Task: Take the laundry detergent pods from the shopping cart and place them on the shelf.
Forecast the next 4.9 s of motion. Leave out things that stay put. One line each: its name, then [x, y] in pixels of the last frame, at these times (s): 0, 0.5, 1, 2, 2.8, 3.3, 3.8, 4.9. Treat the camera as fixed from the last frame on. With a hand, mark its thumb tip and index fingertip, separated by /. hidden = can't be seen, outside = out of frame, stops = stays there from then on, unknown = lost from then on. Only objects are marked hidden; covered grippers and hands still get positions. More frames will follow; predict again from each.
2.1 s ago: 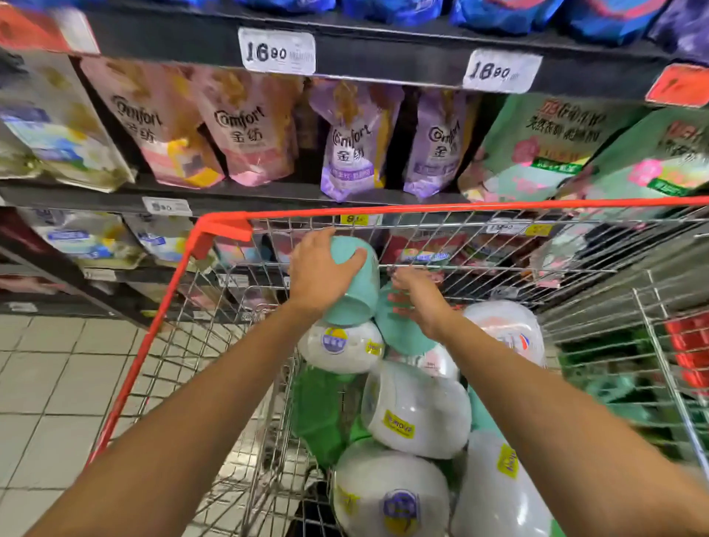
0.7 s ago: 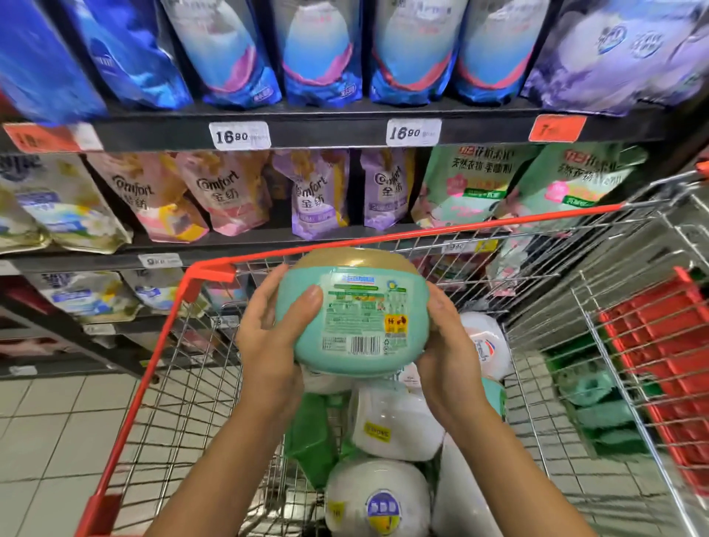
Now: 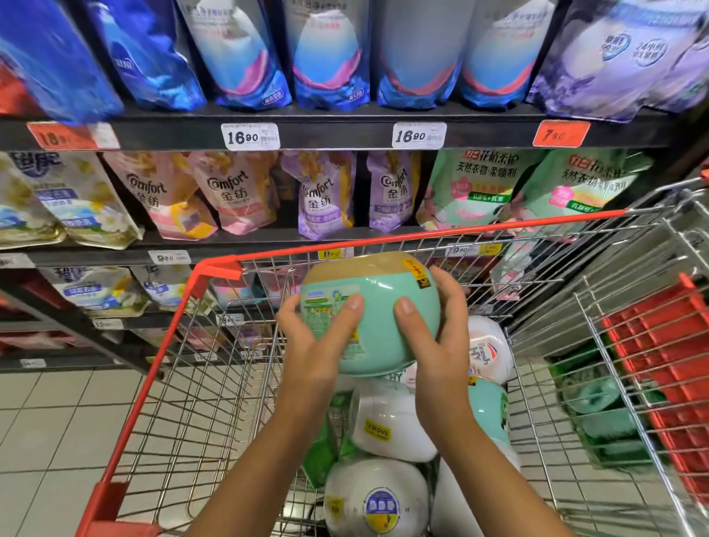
mint green panda detergent pod tub with gold lid: [369, 313] [369, 310] [378, 308] [419, 316] outside hidden hidden outside
left hand: [364, 307]/[324, 287] [340, 317]/[312, 279] [353, 310]/[330, 277] [374, 287]/[389, 275] outside unknown
right hand: [399, 308]/[418, 273] [427, 284]/[410, 266] [413, 311]/[415, 275] [470, 344]/[477, 297] unknown

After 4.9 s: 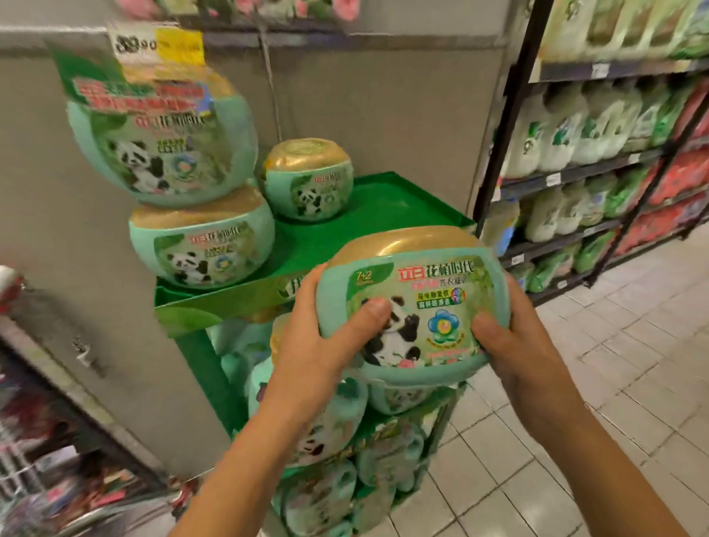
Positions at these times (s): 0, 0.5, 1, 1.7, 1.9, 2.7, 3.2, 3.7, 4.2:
mint green panda detergent pod tub with gold lid: [412, 307] [372, 204] [346, 207] [332, 210] [327, 211] [310, 217] [310, 217] hidden hidden
left hand: [382, 310]/[355, 260] [362, 208]/[318, 162] [354, 214]/[293, 171] [333, 223]/[289, 205] [326, 224]/[285, 207] [297, 315]/[300, 298] outside unknown
right hand: [466, 316]/[463, 262] [411, 210]/[411, 159] [389, 220]/[376, 169] [377, 223]/[367, 172] [368, 224]/[361, 172] [394, 264]/[390, 254] [391, 524]/[386, 532] outside outside

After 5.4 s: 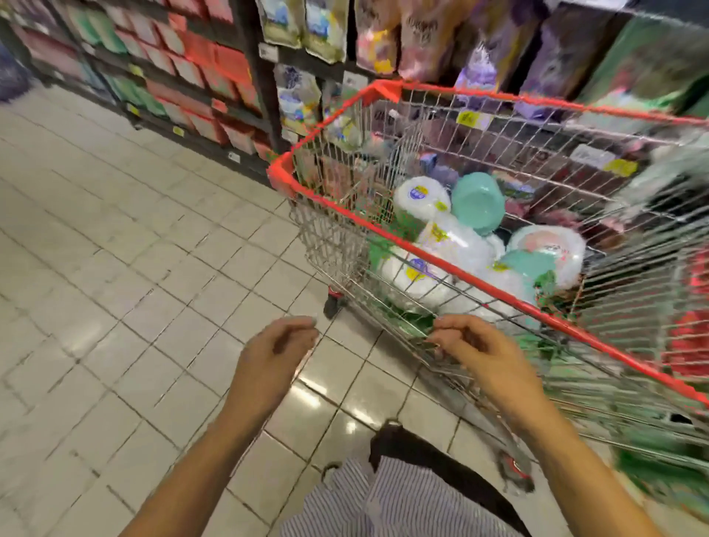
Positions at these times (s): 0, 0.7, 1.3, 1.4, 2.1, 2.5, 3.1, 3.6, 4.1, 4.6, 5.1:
mint green panda detergent pod tub with gold lid: [477, 203] [477, 203] [480, 208] [480, 207] [520, 138] [541, 110] [533, 105] [587, 140] outside hidden hidden
left hand: [313, 334]/[320, 325] [479, 151]/[480, 156] [500, 183]/[466, 187] [498, 185]/[469, 187] [509, 102]/[498, 113] [552, 92]/[519, 87] [518, 55]/[530, 85] [575, 111]/[581, 110] outside unknown
right hand: [438, 338]/[431, 327] [546, 179]/[544, 176] [503, 204]/[492, 202] [504, 200]/[492, 199] [574, 138]/[542, 144] [575, 100]/[587, 106] [580, 101]/[570, 112] [618, 130]/[633, 143] outside unknown

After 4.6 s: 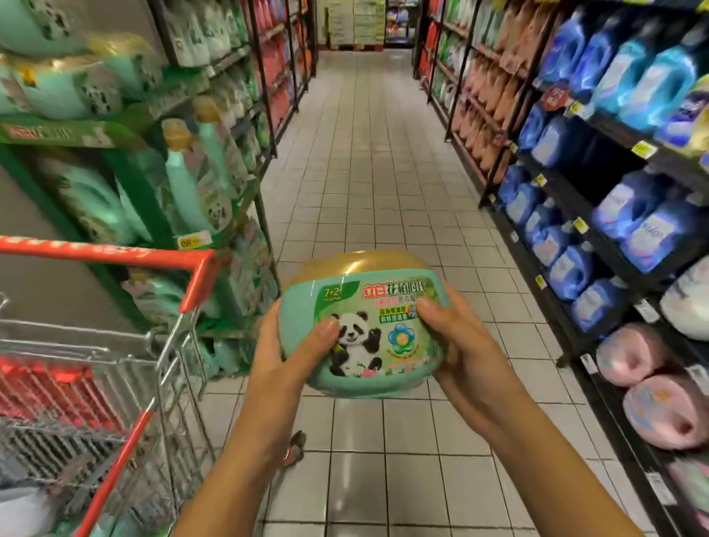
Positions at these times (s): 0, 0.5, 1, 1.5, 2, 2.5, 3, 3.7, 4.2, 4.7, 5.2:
mint green panda detergent pod tub with gold lid: [364, 323] [358, 184] [312, 102] [275, 67] [208, 40] [164, 15] [131, 36] [129, 44] [122, 48] [121, 51] [140, 42]
left hand: [331, 333]/[316, 291] [337, 172]/[327, 169] [303, 93]/[284, 96] [275, 53]/[247, 59] [213, 24]/[178, 36] [175, 3]/[148, 4] [148, 33]/[102, 33] [103, 46]/[58, 29] [98, 42]/[61, 31] [72, 17]/[62, 13] [132, 21]/[128, 12]
right hand: [414, 310]/[404, 280] [384, 167]/[380, 162] [329, 91]/[324, 91] [287, 55]/[276, 53] [222, 29]/[209, 27] [178, 12]/outside [158, 37]/[119, 14] [153, 45]/[124, 20] [141, 52]/[122, 28] [141, 60]/[123, 26] [166, 31]/[161, 20]

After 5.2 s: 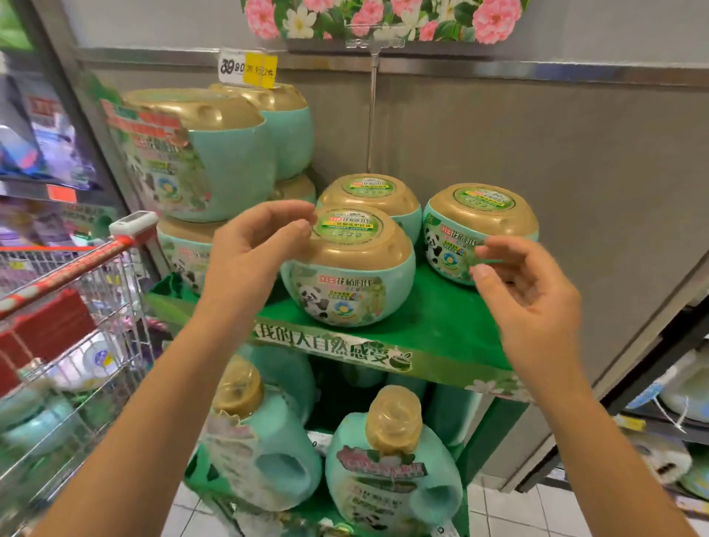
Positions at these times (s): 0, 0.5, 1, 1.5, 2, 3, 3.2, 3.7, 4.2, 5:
mint green panda detergent pod tub with gold lid: hidden hidden hidden outside outside outside outside outside [15, 395] outside
left hand: [304, 224]/[314, 207] outside outside unknown
right hand: [476, 267]/[482, 244] outside outside outside outside outside outside outside/[7, 386] [18, 380]/[2, 391] outside

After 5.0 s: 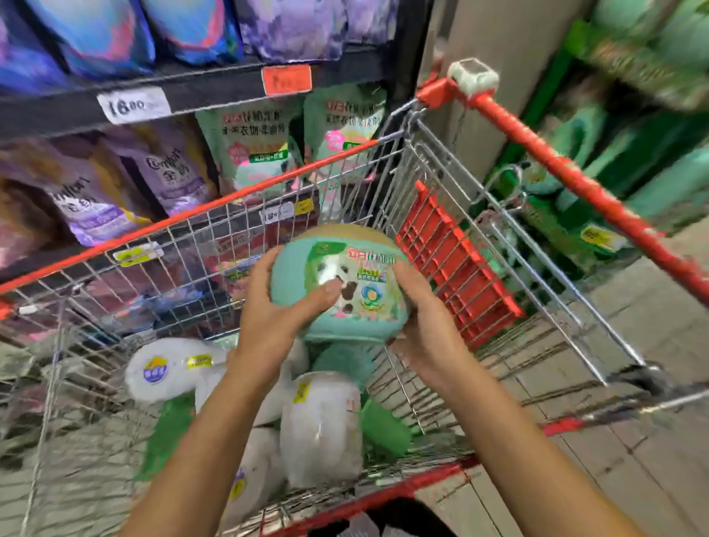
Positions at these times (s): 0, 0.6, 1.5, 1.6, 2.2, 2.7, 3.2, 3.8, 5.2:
mint green panda detergent pod tub with gold lid: [341, 283] [699, 297] outside outside outside outside outside outside outside
left hand: [340, 293]/[301, 254] outside/[666, 198] outside outside outside outside outside outside outside
right hand: [392, 263]/[370, 262] outside outside outside outside outside outside outside outside

